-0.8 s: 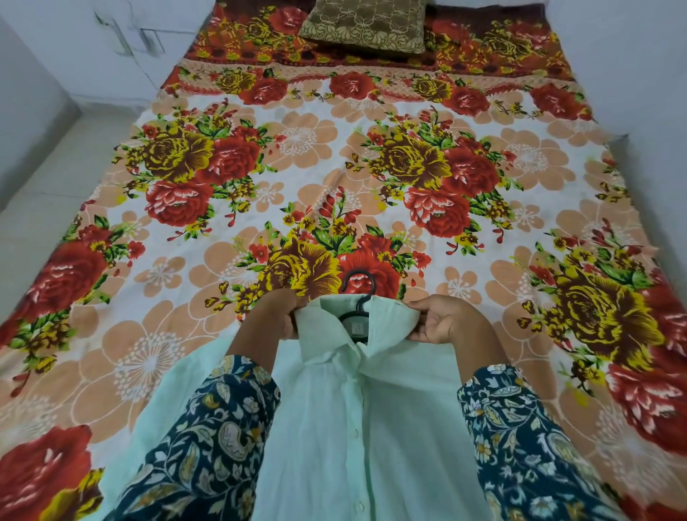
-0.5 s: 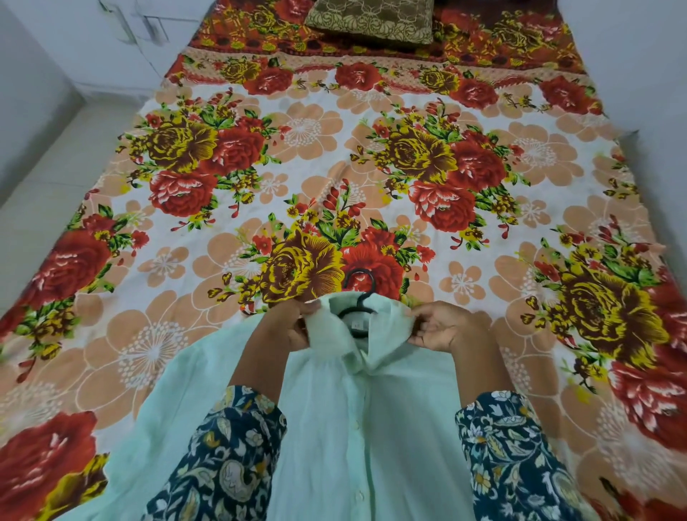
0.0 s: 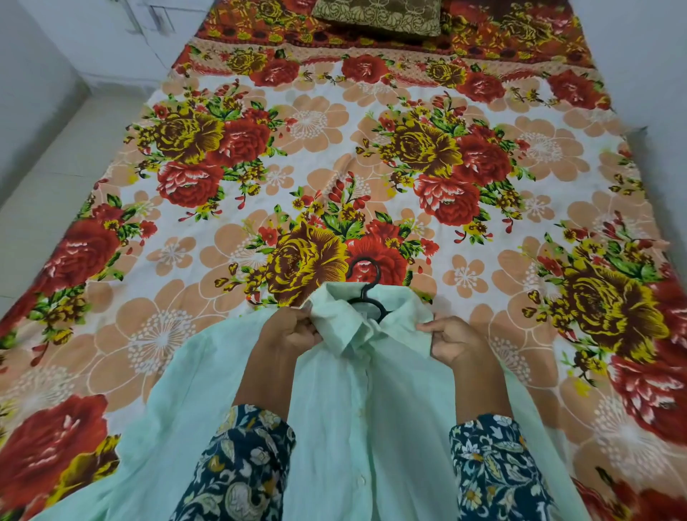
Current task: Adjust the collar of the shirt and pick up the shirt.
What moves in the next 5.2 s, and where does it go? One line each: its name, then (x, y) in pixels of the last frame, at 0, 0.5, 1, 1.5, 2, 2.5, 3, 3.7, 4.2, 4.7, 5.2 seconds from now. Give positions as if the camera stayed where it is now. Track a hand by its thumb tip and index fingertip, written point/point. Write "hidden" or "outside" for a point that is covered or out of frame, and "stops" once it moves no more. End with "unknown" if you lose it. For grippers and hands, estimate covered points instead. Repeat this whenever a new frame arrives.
mint green shirt on a black hanger: (363, 410) (362, 416) (362, 415) (365, 395) (362, 495) hidden hidden hidden hidden hidden hidden
left hand: (315, 305)/(324, 298) (311, 314)/(322, 308) (286, 323)/(282, 300) (298, 301)/(299, 287) (228, 301)/(240, 300) unknown
right hand: (416, 338)/(406, 311) (414, 321)/(402, 317) (433, 319)/(432, 313) (432, 296)/(430, 280) (479, 304)/(474, 297) unknown

